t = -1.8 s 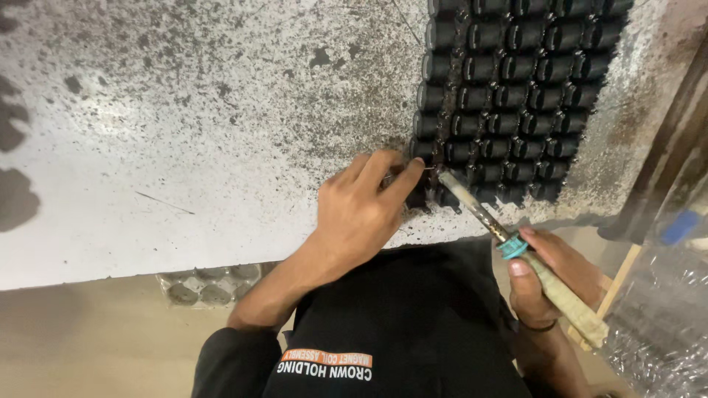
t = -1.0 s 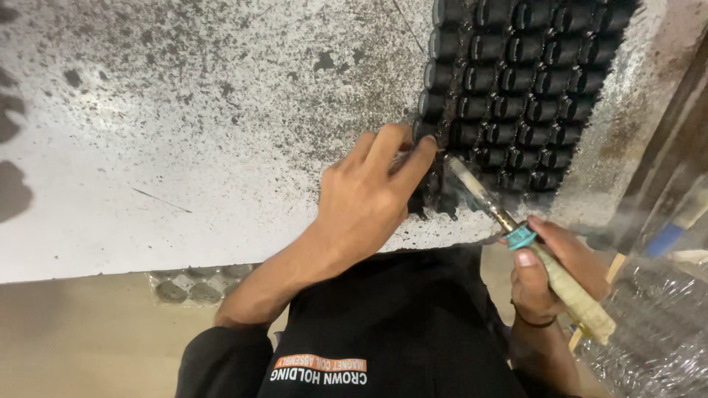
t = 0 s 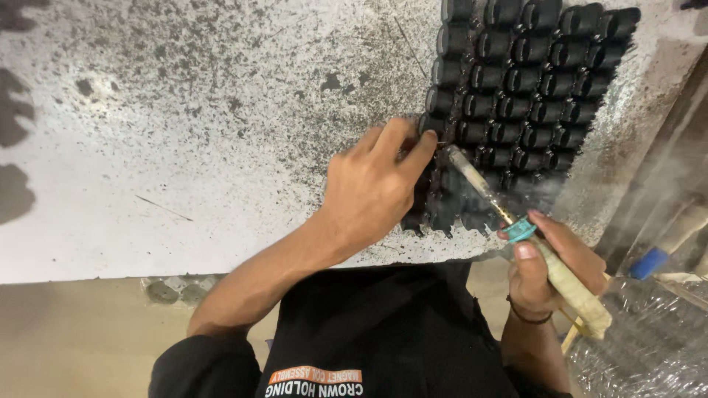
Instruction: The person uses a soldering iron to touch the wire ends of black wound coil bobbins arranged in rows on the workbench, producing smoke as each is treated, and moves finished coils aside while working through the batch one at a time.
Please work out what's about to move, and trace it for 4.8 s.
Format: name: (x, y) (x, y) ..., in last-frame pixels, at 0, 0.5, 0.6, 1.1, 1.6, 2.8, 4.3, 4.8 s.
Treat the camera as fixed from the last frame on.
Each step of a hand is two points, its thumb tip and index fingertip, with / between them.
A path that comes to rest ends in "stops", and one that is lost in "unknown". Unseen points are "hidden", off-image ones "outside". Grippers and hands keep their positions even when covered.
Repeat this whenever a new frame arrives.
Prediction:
soldering iron with teal collar: (524, 234) (499, 246) (525, 241) (538, 206) (527, 206) (552, 175) (563, 141) (604, 110)
thin solder wire: (439, 143) (444, 140) (436, 148) (449, 117) (453, 112) (464, 81) (480, 45) outside
left hand: (409, 161)/(432, 131) (422, 171)/(436, 142) (414, 177)/(431, 147) (417, 139)/(436, 111) (423, 142)/(438, 118) (436, 116)/(446, 87) (443, 76)/(450, 60) outside
right hand: (532, 245)/(540, 214) (496, 244)/(516, 220) (517, 238)/(535, 212) (541, 214)/(552, 185) (509, 206)/(532, 176) (542, 177)/(561, 152) (547, 134)/(576, 102) (607, 113)/(620, 79)

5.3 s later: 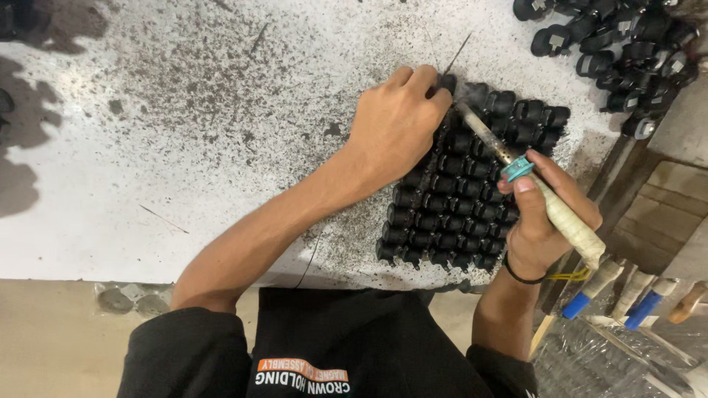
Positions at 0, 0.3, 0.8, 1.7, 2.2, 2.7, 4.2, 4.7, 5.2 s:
soldering iron with teal collar: (525, 177) (517, 179) (529, 185) (634, 350) (634, 350) (634, 350) hidden hidden hidden
cream-handled soldering iron with green cord: (633, 289) (633, 289) (633, 289) (633, 289) (633, 289) (518, 332) (433, 296) (441, 288) (431, 294)
thin solder wire: (452, 101) (455, 98) (452, 100) (454, 360) (454, 356) (499, 392) (393, 260) (397, 254) (395, 259)
left hand: (423, 113)/(429, 106) (427, 117)/(435, 106) (430, 109)/(445, 88) (443, 350)/(457, 357) (441, 351)/(454, 356) (490, 386)/(497, 387) (378, 275)/(393, 262) stops
right hand: (524, 176)/(533, 154) (510, 176)/(526, 160) (526, 184)/(541, 161) (604, 336)/(594, 312) (636, 318)/(660, 320) (527, 368)/(544, 366) (449, 317)/(442, 292) (450, 313)/(444, 290) (450, 318)/(448, 293)

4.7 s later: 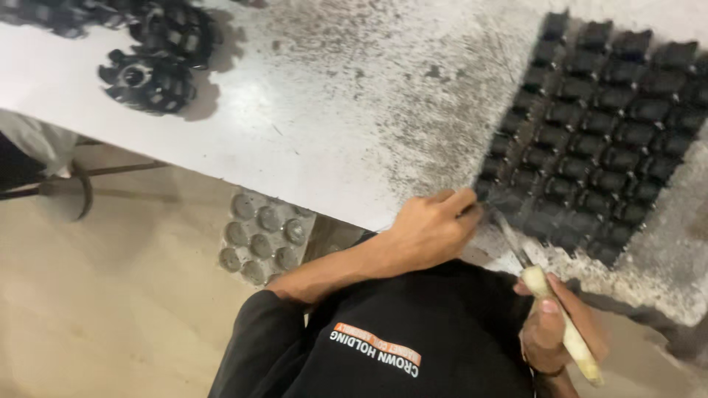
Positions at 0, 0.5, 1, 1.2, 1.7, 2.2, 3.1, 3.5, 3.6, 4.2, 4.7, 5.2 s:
cream-handled soldering iron with green cord: (540, 287) (524, 290) (537, 299) (567, 293) (541, 283) (542, 284) (544, 282) (582, 292) (609, 293) (566, 268) (558, 262) (564, 262)
thin solder wire: (482, 209) (478, 212) (482, 215) (488, 207) (493, 193) (492, 192) (490, 190) (492, 185) (498, 197) (502, 168) stops
left hand: (465, 228)/(474, 215) (462, 229)/(473, 215) (466, 224)/(481, 210) (468, 214)/(486, 199) (472, 211)/(487, 190) (474, 207)/(488, 190) (467, 208)/(483, 189) (480, 210)/(489, 183) (468, 205)/(490, 178) (473, 191)/(494, 166) (478, 192)/(489, 169) (478, 182)/(489, 168)
right hand: (545, 300)/(541, 279) (545, 304)/(546, 278) (566, 319)/(563, 289) (588, 310)/(585, 281) (556, 294)/(563, 272) (559, 296)/(561, 273) (563, 291)/(563, 266) (604, 310)/(612, 287) (622, 306)/(633, 285) (585, 276)/(586, 260) (585, 276)/(601, 262) (581, 273)/(595, 258)

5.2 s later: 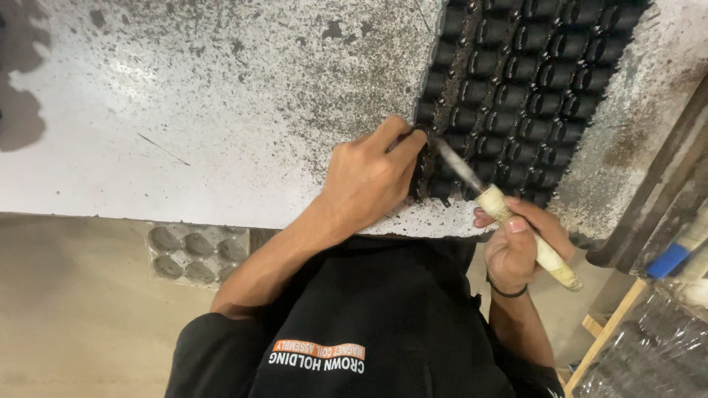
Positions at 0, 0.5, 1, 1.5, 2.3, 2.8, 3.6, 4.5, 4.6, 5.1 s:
cream-handled soldering iron with green cord: (499, 209) (506, 195) (504, 187) (501, 190) (519, 166) (520, 165) (516, 161) (521, 137) (522, 135) (531, 136)
thin solder wire: (427, 135) (454, 103) (435, 113) (431, 111) (479, 32) (446, 82) (440, 80) (455, 51) stops
left hand: (408, 155)/(417, 138) (414, 132)/(437, 93) (411, 138)/(423, 114) (410, 131)/(423, 111) (428, 72)/(461, 32) (421, 101)/(427, 84) (417, 101)/(428, 86) (423, 70)/(443, 50) (427, 70)/(439, 55) (428, 74)/(436, 62)
right hand: (516, 226)/(527, 208) (532, 211)/(534, 190) (529, 201)/(521, 181) (527, 207)/(541, 189) (546, 179)/(540, 158) (544, 172)/(535, 154) (542, 171)/(536, 154) (548, 146)/(538, 126) stops

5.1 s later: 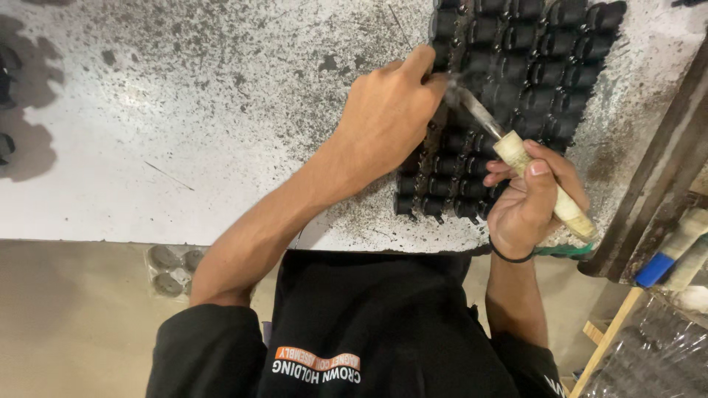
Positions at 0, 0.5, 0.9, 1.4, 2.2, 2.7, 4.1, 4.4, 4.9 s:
cream-handled soldering iron with green cord: (518, 157) (517, 156) (564, 148) (520, 127) (532, 123) (524, 125) (537, 96) (539, 95) (543, 90)
thin solder wire: (448, 81) (444, 83) (476, 106) (450, 51) (450, 52) (454, 42) (463, 19) (457, 18) (461, 9)
left hand: (419, 101)/(426, 91) (423, 100)/(425, 95) (439, 103)/(468, 82) (424, 69)/(441, 52) (426, 72)/(435, 61) (436, 59)/(441, 48) (436, 38)/(443, 26) (439, 30)/(443, 26) (433, 27)/(439, 18)
right hand: (538, 166)/(529, 148) (537, 167)/(530, 148) (591, 158)/(575, 135) (548, 141)/(537, 117) (554, 137)/(540, 113) (557, 138)/(544, 113) (566, 100)/(546, 82) stops

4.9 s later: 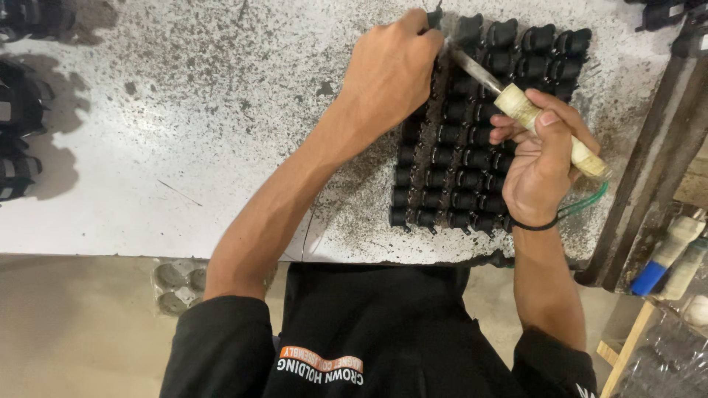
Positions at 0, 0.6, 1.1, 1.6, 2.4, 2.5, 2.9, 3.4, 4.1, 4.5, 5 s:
cream-handled soldering iron with green cord: (522, 108) (527, 75) (524, 76) (528, 76) (569, 84) (567, 86) (561, 87) (561, 85) (605, 87) (556, 117) (557, 114)
thin solder wire: (444, 39) outside (443, 20) (444, 18) (494, 5) (502, 2) (483, 25) (483, 23) (489, 2) (477, 54) (482, 52)
left hand: (419, 55)/(425, 47) (435, 9)/outside (426, 27)/(426, 26) (431, 27)/(432, 27) outside (472, 9)/outside (465, 28)/(472, 24) (466, 39)/(468, 34) (473, 27)/(473, 16) (456, 63)/(471, 51) (455, 69)/(459, 63)
right hand: (543, 117)/(526, 98) (555, 80)/(538, 59) (553, 81)/(535, 66) (557, 79)/(539, 60) (596, 94)/(580, 69) (592, 95)/(577, 71) (585, 91)/(568, 72) (590, 91)/(574, 71) (626, 97)/(608, 73) (581, 125)/(566, 105) (583, 121)/(568, 100)

